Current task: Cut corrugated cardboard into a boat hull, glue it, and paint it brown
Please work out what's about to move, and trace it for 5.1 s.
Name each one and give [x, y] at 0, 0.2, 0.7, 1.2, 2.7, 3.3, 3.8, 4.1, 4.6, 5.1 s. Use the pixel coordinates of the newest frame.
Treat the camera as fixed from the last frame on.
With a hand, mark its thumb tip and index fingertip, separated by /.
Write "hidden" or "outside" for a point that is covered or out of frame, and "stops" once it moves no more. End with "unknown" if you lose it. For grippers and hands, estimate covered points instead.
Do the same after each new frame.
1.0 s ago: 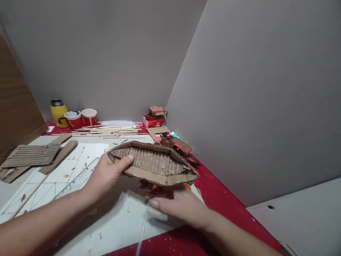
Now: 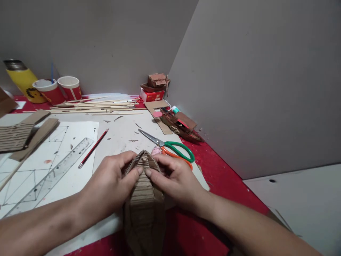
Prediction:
corrugated cardboard boat hull: [144, 201] [145, 202] [147, 204] [143, 207] [141, 213] [140, 211] [136, 214] [131, 204] [123, 190] [127, 188]
pink hot glue gun: [156, 151] [156, 151] [156, 151] [156, 151] [156, 151] [156, 151] [156, 151] [156, 151] [159, 171] [159, 170]
left hand: [143, 167]/[142, 174] [144, 168]/[141, 177] [144, 170]/[141, 179] [143, 171]/[142, 183] [146, 173]/[149, 186] [150, 173]/[154, 178] [150, 173]/[149, 186] [143, 159]/[141, 170] [135, 150]/[132, 151] [135, 156]/[135, 155]
right hand: [146, 171]/[150, 175] [145, 171]/[150, 175] [150, 168]/[151, 177] [147, 169]/[143, 153] [151, 169]/[148, 170] [153, 163]/[146, 166] [149, 166]/[144, 171] [161, 159]/[156, 151] [169, 179]/[163, 163] unknown

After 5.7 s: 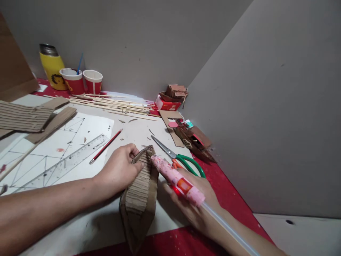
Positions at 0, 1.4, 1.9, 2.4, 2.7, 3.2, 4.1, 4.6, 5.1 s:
corrugated cardboard boat hull: [139, 194] [139, 190] [147, 206] [158, 214] [162, 220] [158, 216] [156, 223] [155, 219] [153, 213]
pink hot glue gun: [177, 181] hidden [176, 160] stops
left hand: [142, 164]/[139, 163] [144, 160]/[140, 159] [158, 172]/[150, 164] [159, 171]/[162, 175] [158, 172]/[163, 180] [155, 169]/[158, 176] [156, 170]/[160, 178] [158, 175]/[165, 171] [144, 140]/[144, 131]

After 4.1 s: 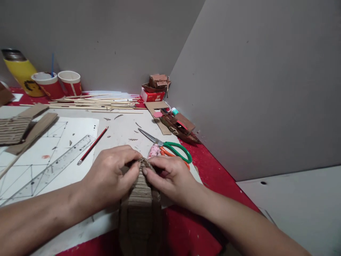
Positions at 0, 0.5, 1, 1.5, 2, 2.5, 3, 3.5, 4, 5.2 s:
corrugated cardboard boat hull: [141, 206] [140, 203] [139, 199] [131, 199] [128, 202] [129, 203] [126, 203] [128, 199] [132, 201] [132, 208]
left hand: [137, 161]/[143, 167] [140, 165]/[147, 160] [123, 135]/[123, 126] [140, 150]/[161, 165] [145, 150]/[161, 169] [147, 148]/[166, 162] [142, 150]/[160, 171] [137, 146]/[155, 164] [141, 147]/[155, 160] unknown
right hand: [146, 169]/[159, 181] [149, 168]/[158, 179] [150, 163]/[150, 169] [150, 160]/[149, 160] [155, 154]/[153, 164] [159, 153]/[159, 168] [156, 155]/[152, 152] [150, 162]/[151, 161] [147, 164]/[151, 170] [153, 166]/[155, 172]

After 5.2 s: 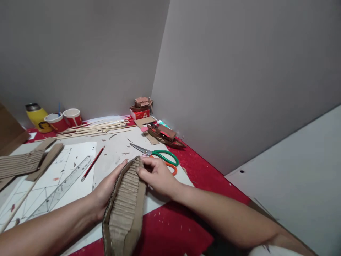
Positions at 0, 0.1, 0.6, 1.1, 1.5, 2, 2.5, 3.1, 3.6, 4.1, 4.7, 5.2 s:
corrugated cardboard boat hull: [125, 205] [126, 201] [126, 187] [125, 183] [127, 185] [126, 184] [128, 193] [121, 165] [116, 210] [120, 219] [125, 188] [129, 176]
right hand: [138, 171]/[141, 175] [140, 167]/[141, 170] [143, 158]/[144, 163] [146, 148]/[145, 163] [151, 148]/[144, 163] [146, 154]/[144, 165] [143, 160]/[133, 160] [141, 158]/[132, 162] [135, 214]/[114, 201] [128, 221]/[122, 212] [131, 189]/[126, 182] [133, 183]/[129, 171]

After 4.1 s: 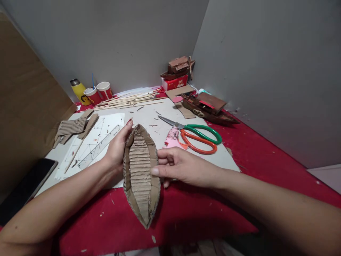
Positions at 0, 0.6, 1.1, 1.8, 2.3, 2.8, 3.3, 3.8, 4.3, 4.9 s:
corrugated cardboard boat hull: [141, 174] [148, 151] [151, 140] [154, 173] [157, 172] [169, 182] [164, 183] [160, 183] [154, 180] [159, 179]
left hand: [132, 121]/[146, 132] [129, 118]/[145, 125] [155, 136]/[156, 131] [161, 147]/[160, 138] [159, 145]/[161, 140] [161, 149]/[166, 143] [162, 147]/[167, 145] [161, 143]/[164, 146] [160, 144]/[159, 149] [162, 148]/[164, 147]
right hand: [147, 176]/[144, 170] [153, 152]/[149, 147] [155, 146]/[152, 136] [157, 145]/[157, 152] [166, 138]/[161, 136] [159, 141]/[157, 141] [163, 141]/[161, 145] [165, 140]/[165, 136] [162, 144]/[162, 151] [158, 144]/[158, 145]

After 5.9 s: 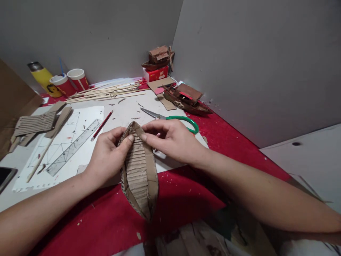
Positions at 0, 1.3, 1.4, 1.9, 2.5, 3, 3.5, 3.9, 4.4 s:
corrugated cardboard boat hull: [139, 170] [138, 167] [137, 167] [138, 165] [140, 159] [138, 156] [138, 154] [137, 151] [137, 155]
left hand: [138, 136]/[141, 136] [134, 139]/[141, 134] [135, 138]/[141, 135] [138, 141]/[145, 135] [135, 141]/[142, 126] [136, 140]/[139, 131] stops
right hand: [142, 137]/[139, 141] [141, 143]/[142, 143] [141, 144]/[144, 143] [139, 143]/[146, 140] [142, 138]/[143, 141] [142, 138]/[142, 137] [141, 140]/[138, 132] stops

